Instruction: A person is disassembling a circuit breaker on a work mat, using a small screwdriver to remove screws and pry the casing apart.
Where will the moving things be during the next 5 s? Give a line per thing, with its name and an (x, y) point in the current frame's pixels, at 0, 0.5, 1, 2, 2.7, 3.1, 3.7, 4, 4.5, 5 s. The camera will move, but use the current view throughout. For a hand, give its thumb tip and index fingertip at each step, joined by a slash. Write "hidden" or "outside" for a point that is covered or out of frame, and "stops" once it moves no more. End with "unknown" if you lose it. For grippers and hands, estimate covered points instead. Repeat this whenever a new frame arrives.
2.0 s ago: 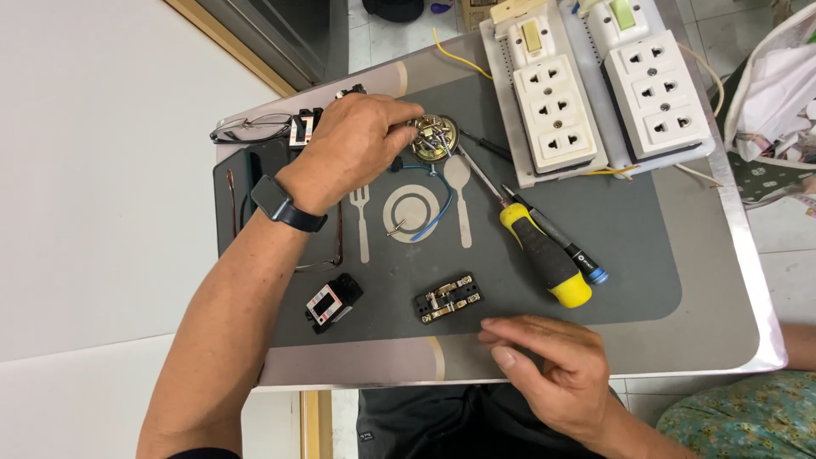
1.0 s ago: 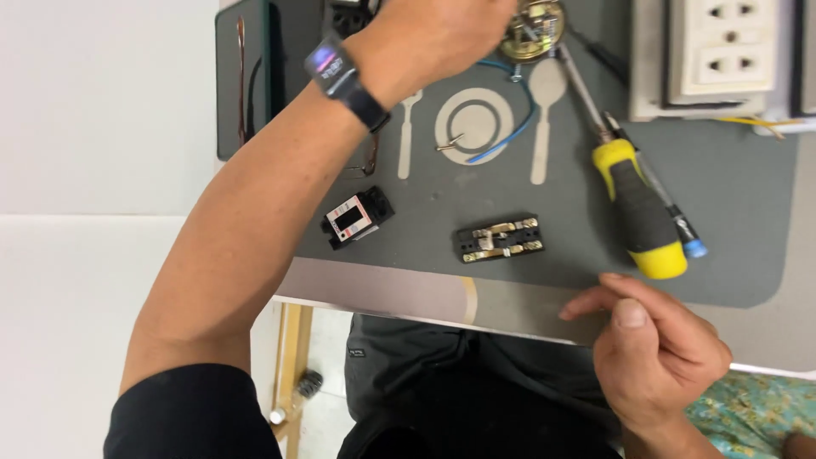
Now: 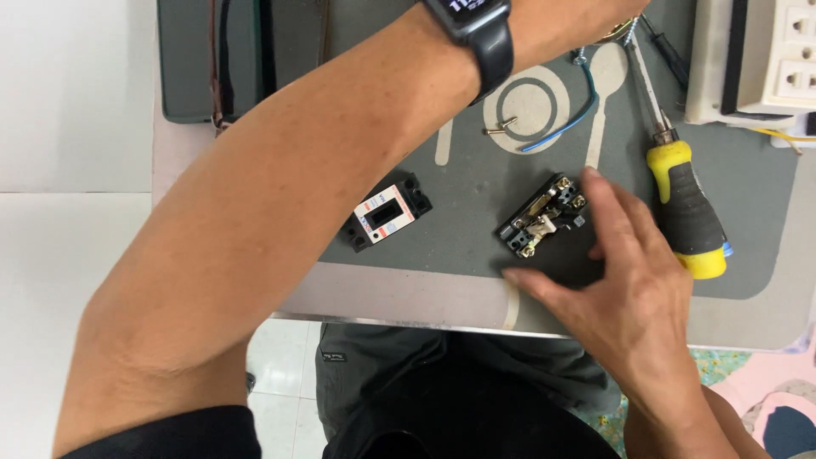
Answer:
black breaker base with brass contacts: (542, 215) (563, 241) (577, 237) (553, 197) (553, 197) (543, 192) stops
small black screwdriver with blue cap: (710, 150) (710, 150) (710, 150) (710, 150) (710, 150) (710, 150) (710, 150) (710, 150) (710, 150) (770, 223)
large yellow and black screwdriver: (673, 172) (673, 172) (673, 172) (673, 172) (673, 172) (673, 172) (673, 151) (670, 152) (655, 185) (664, 190)
left hand: (422, 75)/(419, 79) outside unknown
right hand: (516, 274)/(595, 170) (551, 299)/(633, 179) (566, 283)/(638, 207) (550, 256)/(601, 184) (566, 250)/(605, 190) (622, 249)/(642, 225) (662, 236)/(727, 204) (649, 224)/(714, 186) (638, 238)/(708, 209) (792, 251)/(808, 249)

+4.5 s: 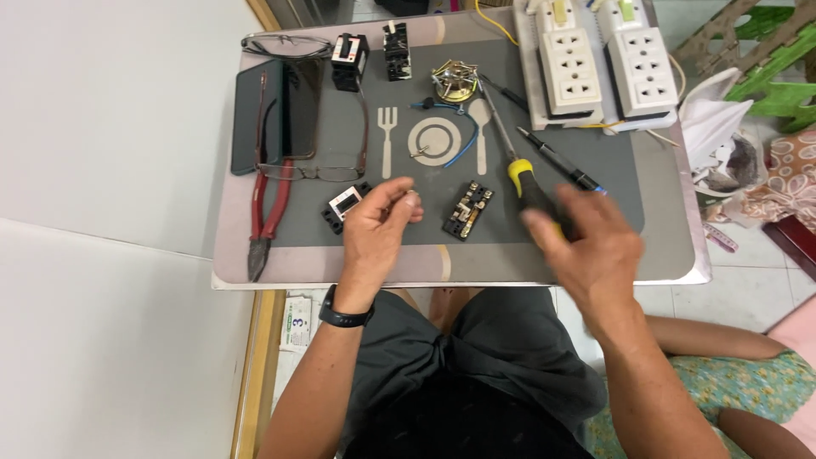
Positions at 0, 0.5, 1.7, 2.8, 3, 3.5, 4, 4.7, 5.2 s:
small black screwdriver with blue cap: (561, 161) (598, 187) (463, 229) (460, 231) (460, 231) (464, 232) (451, 240) (448, 246) (462, 242)
small brass terminal clamp: hidden hidden (397, 198) (398, 198) (398, 198) (405, 197) (397, 200) (411, 209) (411, 205)
left hand: (410, 199)/(411, 181) (406, 201)/(411, 186) (388, 198)/(397, 184) (390, 197)/(398, 184) (390, 197)/(397, 182) (402, 206)/(402, 181) (391, 208)/(391, 184) (401, 209)/(405, 193) (405, 206)/(411, 192)
right hand: (526, 214)/(557, 186) (610, 196)/(619, 194) (491, 246)/(488, 230) (491, 240)/(480, 229) (490, 241)/(481, 229) (490, 245)/(480, 228) (470, 263)/(462, 239) (461, 255)/(442, 245) (461, 243)/(457, 223)

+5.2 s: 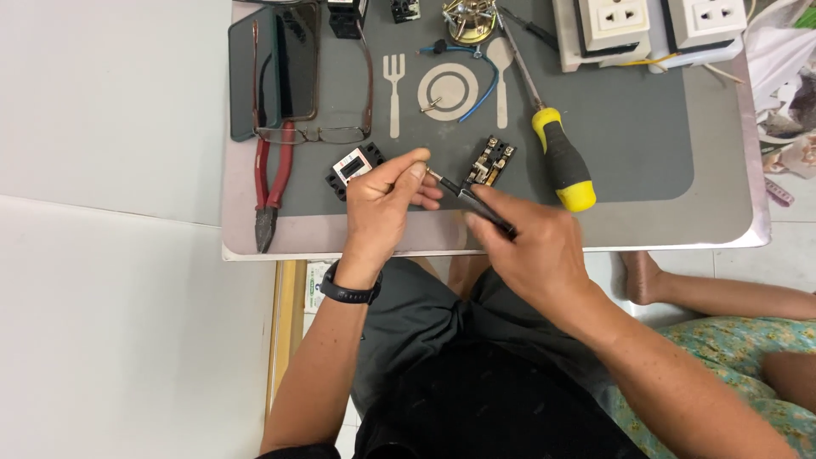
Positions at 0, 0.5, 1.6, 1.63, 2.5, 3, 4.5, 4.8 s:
small black screwdriver with blue cap: (482, 209) (486, 199) (638, 150) (637, 148) (618, 145) stops
small brass terminal clamp: (425, 167) (426, 166) (433, 163) (435, 164) (430, 170) (433, 143) stops
left hand: (418, 170)/(424, 153) (413, 167)/(423, 151) (435, 178)/(430, 146) (437, 178)/(435, 150) (428, 181)/(425, 166) (444, 177)/(454, 152) (481, 227)/(489, 203) (489, 228)/(502, 205)
right hand: (480, 212)/(475, 189) (487, 207)/(483, 186) (643, 167)/(645, 140) (640, 166)/(641, 139) (641, 154)/(646, 143) (646, 152)/(648, 143) (483, 228)/(480, 218) (492, 236)/(490, 229)

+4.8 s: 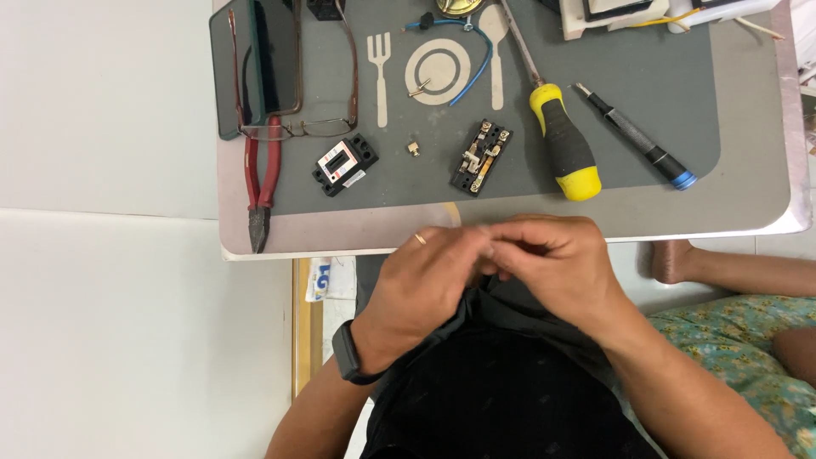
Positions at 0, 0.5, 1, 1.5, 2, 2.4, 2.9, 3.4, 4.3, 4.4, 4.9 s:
small brass terminal clamp: (413, 149) (413, 149) (414, 148) hidden hidden hidden hidden (458, 185) stops
small brass contact piece: hidden hidden (512, 223) (549, 189) (680, 125) (670, 128) (668, 130) (663, 135) (656, 139) (657, 138) (677, 135)
left hand: (477, 244)/(490, 221) (491, 248)/(509, 228) (420, 153)/(414, 137) (420, 183)/(419, 172) (445, 189)/(448, 174) (452, 190)/(457, 176) (453, 189)/(456, 181) (434, 206)/(453, 164) (369, 180)/(356, 139) (388, 188)/(382, 159) (455, 199)/(507, 105)
right hand: (486, 248)/(483, 240) (499, 240)/(491, 238) (519, 223)/(516, 209) (582, 184)/(577, 167) (696, 125)/(699, 112) (691, 127)/(699, 97) (688, 128)/(694, 97) (682, 132)/(687, 104) (683, 133)/(691, 103) (684, 133)/(692, 103) (702, 133)/(711, 99)

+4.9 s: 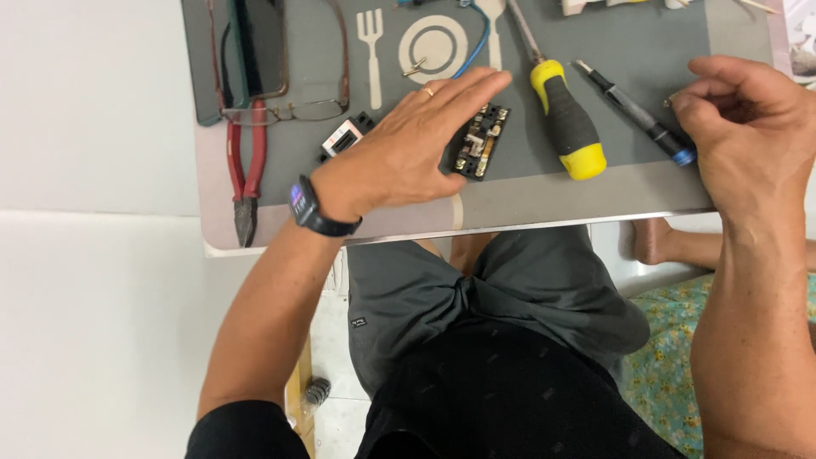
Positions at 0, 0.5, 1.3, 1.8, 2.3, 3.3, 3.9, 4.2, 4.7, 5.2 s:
black breaker base with brass contacts: (479, 140) (456, 157) (444, 151) stops
black breaker cover with white label: (345, 138) (345, 138) (333, 154) (417, 193) (435, 278) (442, 147) (450, 153) (455, 153) (458, 161) (455, 162)
small brass contact piece: (668, 102) (676, 105) (639, 105) stops
left hand: (451, 180)/(501, 81) (465, 201)/(438, 113) (346, 188)/(321, 124) (440, 212)/(393, 143) (430, 317)/(451, 236) (424, 180)/(446, 133) (433, 182)/(449, 136) (431, 182)/(452, 133) (432, 193)/(459, 134) (431, 189)/(454, 138)
right hand: (687, 103)/(695, 69) (699, 105)/(712, 67) (694, 93)/(698, 73) (499, 239)/(506, 177) (444, 276)/(430, 267) (470, 191)/(472, 158) (485, 195)/(493, 129) (487, 193)/(489, 133) (486, 192)/(485, 147) (491, 198)/(495, 134)

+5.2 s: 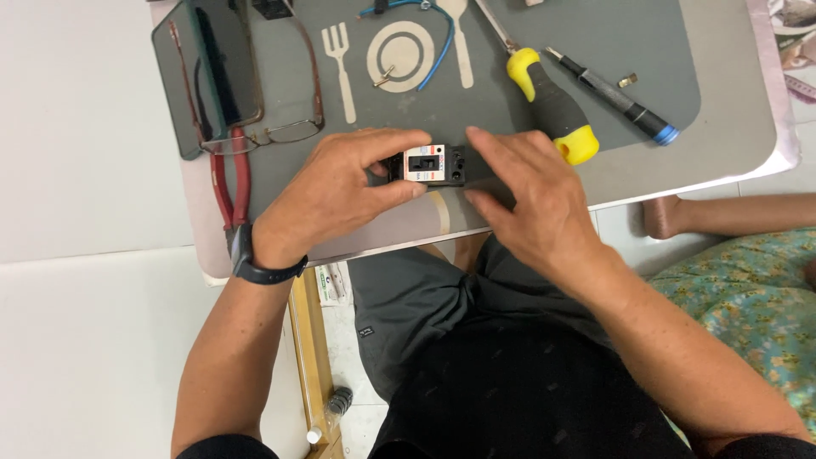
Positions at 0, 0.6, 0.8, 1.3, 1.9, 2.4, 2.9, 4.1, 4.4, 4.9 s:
black breaker cover with white label: (426, 164) (429, 167) (428, 171) (419, 171) (404, 161) (461, 240) (401, 158) (419, 164) (421, 166) (427, 174)
left hand: (411, 193)/(428, 139) (413, 196)/(432, 143) (411, 199)/(433, 146) (412, 190)/(421, 148) (410, 195)/(407, 151) (437, 270)/(437, 203) (397, 191)/(387, 143) (424, 194)/(405, 148) (422, 198)/(412, 146) (419, 208)/(425, 150)
right hand: (476, 196)/(468, 130) (478, 202)/(470, 138) (478, 202)/(469, 139) (480, 202)/(469, 146) (480, 218)/(485, 168) (466, 212)/(431, 209) (502, 183)/(500, 144) (496, 194)/(488, 175) (488, 195)/(482, 167) (459, 197)/(451, 153)

